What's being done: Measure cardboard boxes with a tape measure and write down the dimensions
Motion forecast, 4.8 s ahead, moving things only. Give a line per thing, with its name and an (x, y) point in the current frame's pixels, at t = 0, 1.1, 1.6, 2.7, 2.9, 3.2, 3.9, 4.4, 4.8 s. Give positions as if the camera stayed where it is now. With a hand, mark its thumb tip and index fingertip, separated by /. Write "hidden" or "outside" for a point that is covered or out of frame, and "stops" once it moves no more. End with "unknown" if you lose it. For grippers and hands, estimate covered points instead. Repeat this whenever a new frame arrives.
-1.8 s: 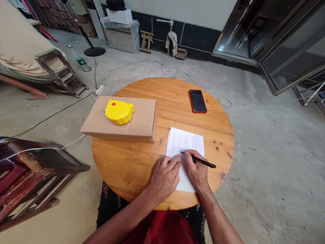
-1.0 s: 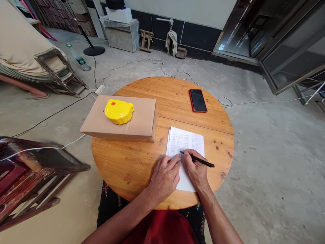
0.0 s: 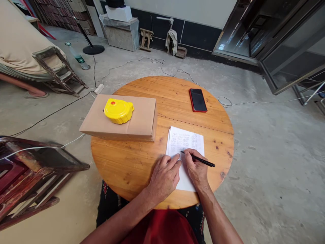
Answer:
brown cardboard box: (120, 119) (120, 119) (120, 119) (120, 119) (120, 119) (124, 121) (128, 139) (136, 145) (126, 152)
yellow tape measure: (118, 110) (118, 110) (118, 110) (118, 110) (118, 110) (118, 110) (177, 138) (194, 159) (172, 239)
black pen: (198, 159) (206, 157) (196, 159) (188, 145) stops
left hand: (177, 170)/(183, 162) (176, 170)/(183, 163) (175, 170)/(182, 165) (158, 175)/(167, 172) (115, 164)/(119, 155) (83, 125)/(81, 118) (92, 157)/(91, 143) (105, 169)/(100, 156) (118, 227)/(129, 207)
right hand: (186, 152)/(184, 153) (194, 149)/(191, 150) (192, 153)/(189, 145) (182, 177)/(183, 164) (183, 169)/(185, 155) (135, 132)/(138, 109) (175, 146)/(174, 127) (203, 166)/(191, 152) outside/(165, 206)

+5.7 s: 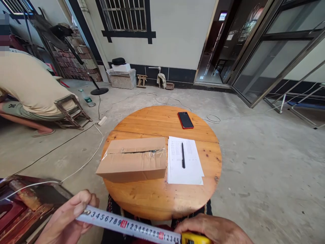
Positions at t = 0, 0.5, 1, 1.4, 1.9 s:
yellow tape measure: (196, 239) (204, 199) (212, 164) (188, 141) (183, 138)
left hand: (85, 200)/(84, 209) (81, 198)/(82, 210) (112, 194)/(115, 188) (126, 171)/(131, 165) (128, 172)/(132, 164)

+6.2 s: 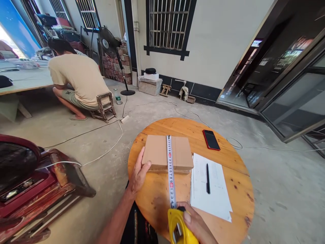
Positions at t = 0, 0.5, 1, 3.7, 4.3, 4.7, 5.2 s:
brown cardboard box: (167, 154) (169, 156) (171, 158) (180, 160) (180, 160) (168, 160) (174, 158)
yellow tape measure: hidden (173, 231) hidden hidden (192, 195) (173, 152) (179, 147)
left hand: (148, 160)/(144, 147) (148, 161)/(145, 148) (149, 161)/(146, 150) (156, 154)/(155, 149) (169, 185)/(173, 178) (143, 156)/(141, 148) unknown

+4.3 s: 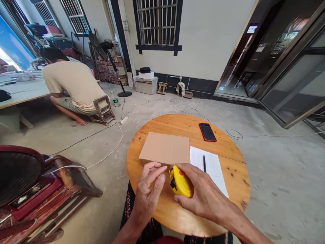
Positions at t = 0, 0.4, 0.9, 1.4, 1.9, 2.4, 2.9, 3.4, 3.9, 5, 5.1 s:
yellow tape measure: (181, 182) (166, 146) (170, 140) stops
black pen: (205, 165) (205, 165) (205, 165) (205, 165) (205, 165) (207, 168) (206, 174) (240, 193) (233, 195) (235, 183) (240, 186)
white paper sheets: (209, 169) (209, 169) (209, 169) (209, 169) (209, 169) (209, 169) (209, 169) (208, 174) (208, 175) (206, 177) (205, 179)
left hand: (162, 176)/(166, 169) (138, 152)/(138, 145) unknown
right hand: (180, 194)/(173, 168) (167, 155)/(163, 140) (190, 167)/(189, 159) (181, 161)/(182, 152) (181, 161)/(183, 151) (207, 171)/(200, 166) (211, 174)/(208, 176) (238, 185)/(237, 197) (231, 187)/(231, 200) (225, 176)/(224, 178) (228, 177)/(225, 177)

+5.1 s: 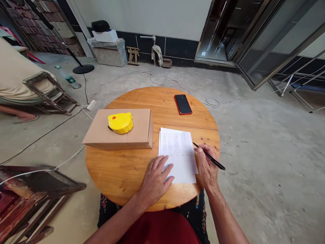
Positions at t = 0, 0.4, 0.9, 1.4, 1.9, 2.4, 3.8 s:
black pen: (209, 157) (201, 160) (192, 148) (195, 146) (194, 151) (205, 153) (188, 151)
left hand: (171, 174)/(173, 165) (172, 175)/(175, 164) (173, 176)/(175, 166) (173, 176)/(177, 167) (170, 171)/(171, 160) (179, 173)/(180, 162) (176, 167)/(176, 158)
right hand: (198, 150)/(196, 150) (194, 154)/(192, 154) (182, 144)/(182, 148) (185, 143)/(183, 143) (186, 147)/(184, 146) (197, 148)/(194, 148) (178, 148)/(177, 150)

